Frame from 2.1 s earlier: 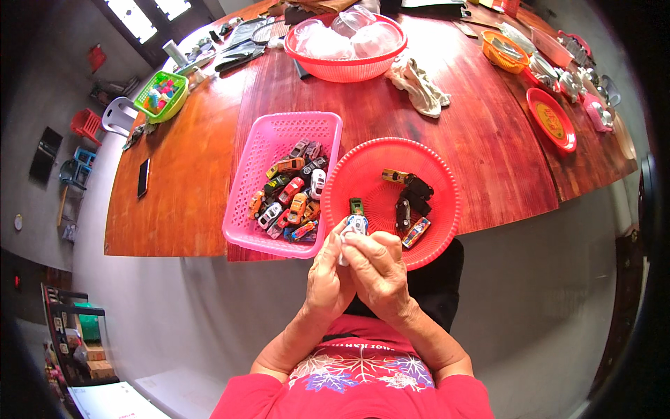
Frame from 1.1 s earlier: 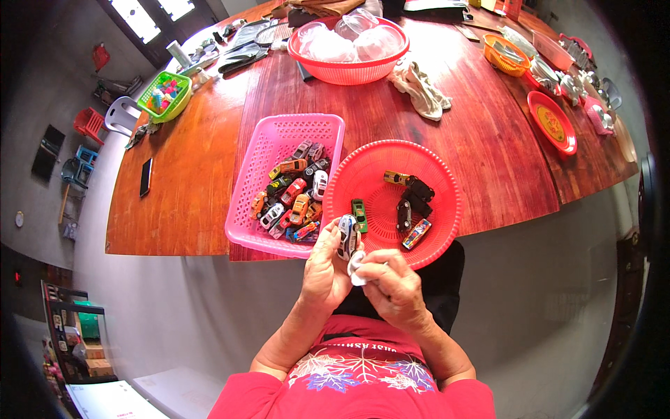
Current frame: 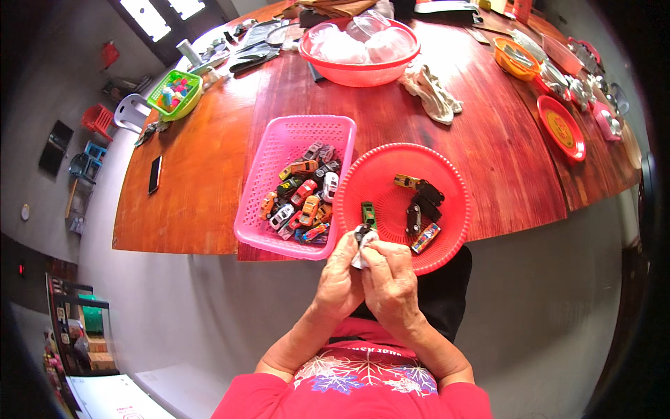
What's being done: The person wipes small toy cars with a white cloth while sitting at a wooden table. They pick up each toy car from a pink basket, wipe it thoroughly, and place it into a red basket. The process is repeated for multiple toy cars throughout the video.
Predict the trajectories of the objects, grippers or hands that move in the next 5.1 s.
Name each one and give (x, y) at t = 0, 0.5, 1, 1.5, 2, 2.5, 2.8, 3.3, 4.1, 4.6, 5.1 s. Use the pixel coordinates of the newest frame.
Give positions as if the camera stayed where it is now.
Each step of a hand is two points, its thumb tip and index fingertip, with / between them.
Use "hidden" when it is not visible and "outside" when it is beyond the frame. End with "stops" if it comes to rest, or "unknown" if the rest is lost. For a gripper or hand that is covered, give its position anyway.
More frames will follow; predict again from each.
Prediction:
small white cloth: (364, 249) (375, 271) (376, 280) (385, 281) (398, 280) (420, 230) (384, 244) (378, 241) (389, 243) (379, 229) (407, 249)
white and blue toy car: (362, 237) (293, 185) (282, 167) stops
dark green toy car: (368, 217) (368, 217) (368, 217) (368, 217) (380, 221) (393, 225) (393, 226) (390, 226) (388, 230) (368, 225) (376, 242)
left hand: (346, 238)/(366, 231) (299, 190)/(298, 183) (286, 170)/(279, 165) (361, 193)/(354, 186) (377, 210)/(377, 194) (405, 230)/(403, 221) (396, 259)/(398, 223) (367, 243)/(392, 225) (364, 230)/(395, 226) (366, 227)/(381, 216) (363, 233)/(376, 219)
right hand: (368, 269)/(367, 249) (381, 286)/(379, 274) (385, 291)/(381, 281) (394, 293)/(391, 282) (403, 293)/(404, 280) (419, 248)/(425, 231) (397, 253)/(392, 243) (382, 264)/(381, 248) (381, 271)/(376, 254) (386, 258)/(384, 236) (404, 259)/(408, 244)

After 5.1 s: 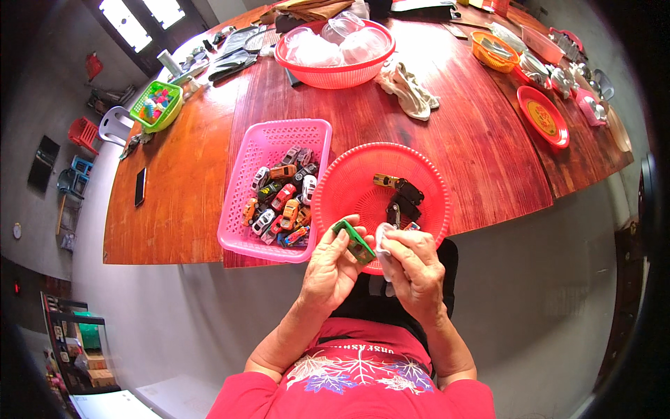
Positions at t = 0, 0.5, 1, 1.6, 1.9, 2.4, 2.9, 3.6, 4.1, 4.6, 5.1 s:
small white cloth: (384, 247) (357, 259) (353, 226) (345, 219) (345, 251) (342, 225) (371, 261) (401, 231) (376, 236) (371, 252) (373, 232)
dark green toy car: (354, 242) (346, 237) (346, 230) (350, 255) (340, 233) (347, 236) (353, 239) (367, 249) (360, 254) (357, 242) (352, 248)
left hand: (340, 234)/(352, 219) (333, 231)/(342, 211) (339, 233)/(356, 214) (338, 237)/(355, 220) (327, 226)/(344, 208) (328, 232)/(346, 215) (331, 230)/(349, 216) (365, 256)/(369, 241) (364, 261)/(364, 246) (346, 250)/(357, 239) (345, 248)/(353, 233)
right hand: (382, 257)/(384, 242) (362, 276)/(359, 262) (355, 251)/(356, 230) (354, 243)/(352, 219) (354, 280)/(348, 254) (351, 262)/(346, 235) (363, 263)/(370, 249) (410, 218)/(401, 214) (373, 221)/(367, 221) (360, 246)/(360, 227) (383, 223)/(388, 201)

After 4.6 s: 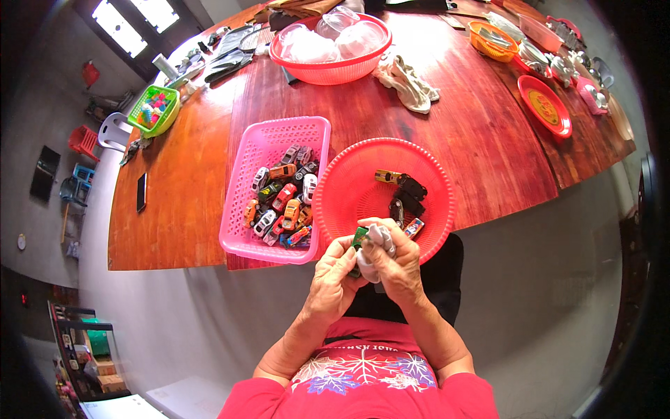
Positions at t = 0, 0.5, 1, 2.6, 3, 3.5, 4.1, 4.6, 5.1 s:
small white cloth: (375, 251) (376, 231) (365, 243) (357, 252) (352, 219) (355, 228) (352, 273) (371, 272) (381, 274)
dark green toy car: (360, 242) (355, 248) (358, 227) (354, 228) (340, 219) (327, 217) (314, 216) (266, 145) (270, 150)
left hand: (349, 250)/(360, 238) (347, 248)/(355, 233) (329, 241)/(358, 225) (324, 231)/(357, 218) (337, 229)/(347, 209) (332, 229)/(353, 212) (308, 213)/(311, 200) (266, 147)/(262, 142) (280, 150)/(271, 143)
right hand: (363, 246)/(362, 226) (385, 222)/(390, 199) (357, 249)/(376, 211) (348, 269)/(349, 243) (355, 237)/(357, 205) (360, 248)/(358, 218) (357, 287)/(350, 269) (372, 287)/(368, 266) (382, 288)/(380, 267)

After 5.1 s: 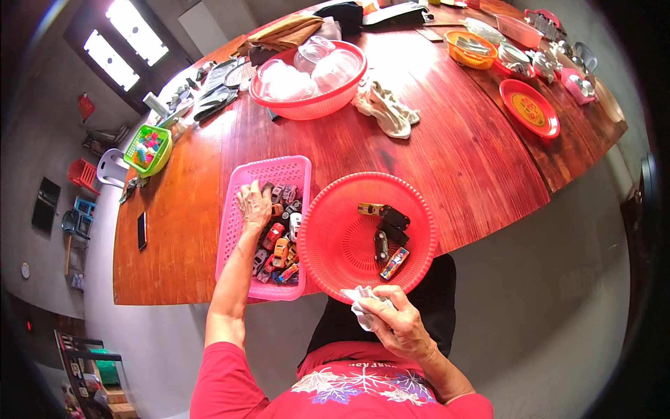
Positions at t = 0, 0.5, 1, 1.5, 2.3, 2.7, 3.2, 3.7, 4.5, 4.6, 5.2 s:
small white cloth: (364, 306) (384, 308) (405, 263) (376, 246) (361, 266) (366, 264) (362, 261) (356, 281) (341, 262) (337, 273) (345, 277)
lime green toy car: (381, 247) (370, 245) (359, 242) (365, 269) (361, 284) (359, 291) (357, 287) (349, 265) (335, 265) (329, 259) (339, 263)
left hand: (267, 188)/(258, 182) (393, 248)/(375, 224) (358, 237)/(368, 229) (353, 262)/(369, 244) (330, 275)/(360, 256) (342, 275)/(360, 264) (342, 276)/(352, 274) (327, 262)/(349, 247) (323, 262)/(332, 248) (314, 260)/(323, 246) (327, 267)/(347, 255)
right hand: (367, 318)/(362, 301) (385, 321)/(382, 303) (408, 279)/(408, 261) (381, 259)/(381, 234) (363, 280)/(363, 268) (366, 270)/(369, 260) (367, 272)/(369, 257) (359, 289)/(361, 270) (347, 278)/(344, 261) (346, 286)/(342, 264) (348, 275)/(352, 259)

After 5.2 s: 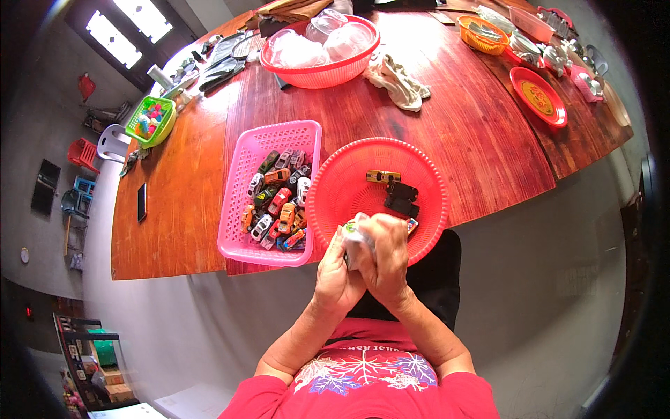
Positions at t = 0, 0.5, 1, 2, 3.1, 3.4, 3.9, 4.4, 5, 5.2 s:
small white cloth: (357, 241) (357, 247) (349, 252) (356, 247) (373, 231) (354, 239) (345, 232) (355, 250) (347, 289) (342, 291)
lime green toy car: (350, 228) (351, 231) (352, 228) (348, 263) (350, 248) (346, 243) (345, 235) (345, 228) (342, 241) (345, 242)
left hand: (337, 231)/(359, 219) (333, 228)/(356, 223) (331, 227)/(355, 223) (338, 228)/(353, 224) (335, 230)/(351, 224) (328, 233)/(344, 228) (325, 228)/(345, 217) (334, 227)/(343, 221) (322, 225)/(344, 221) (327, 228)/(350, 226)
right hand: (360, 239)/(366, 221) (349, 262)/(351, 243) (352, 267)/(351, 241) (362, 252)/(361, 226) (376, 258)/(377, 223) (356, 270)/(356, 237) (354, 266)/(346, 242) (361, 271)/(356, 239) (355, 293)/(347, 272) (354, 294)/(348, 276)

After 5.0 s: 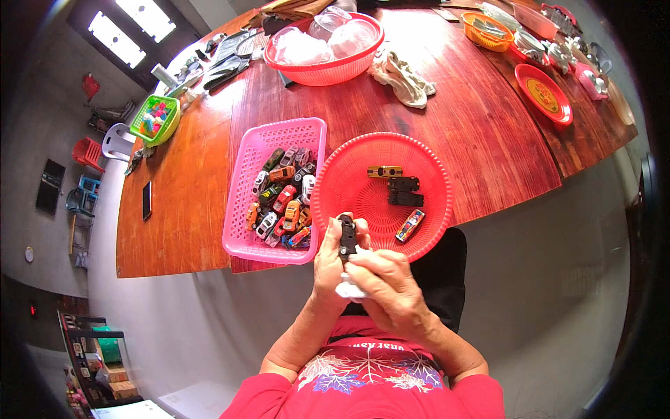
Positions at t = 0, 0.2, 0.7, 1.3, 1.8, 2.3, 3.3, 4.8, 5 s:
small white cloth: (352, 286) (347, 288) (360, 246) (370, 246) (381, 239) (370, 239) (381, 228) (393, 256) (382, 248)
lime green toy car: (348, 238) (351, 239) (348, 249) (355, 232) (362, 243) (353, 233) (376, 248) (356, 236) (363, 230)
left hand: (327, 222)/(350, 217) (333, 225)/(355, 223) (336, 229)/(358, 224) (347, 234)/(355, 213) (369, 258)/(362, 238) (349, 238)/(340, 235) (379, 259)/(375, 243) (347, 236)/(348, 223) (356, 238)/(356, 227)
right hand: (360, 291)/(352, 269) (358, 291)/(353, 273) (363, 270)/(362, 245) (366, 255)/(374, 230) (379, 234)/(374, 226) (374, 239)/(382, 204) (378, 233)/(382, 211) (391, 258)/(395, 237) (380, 251)/(386, 229)

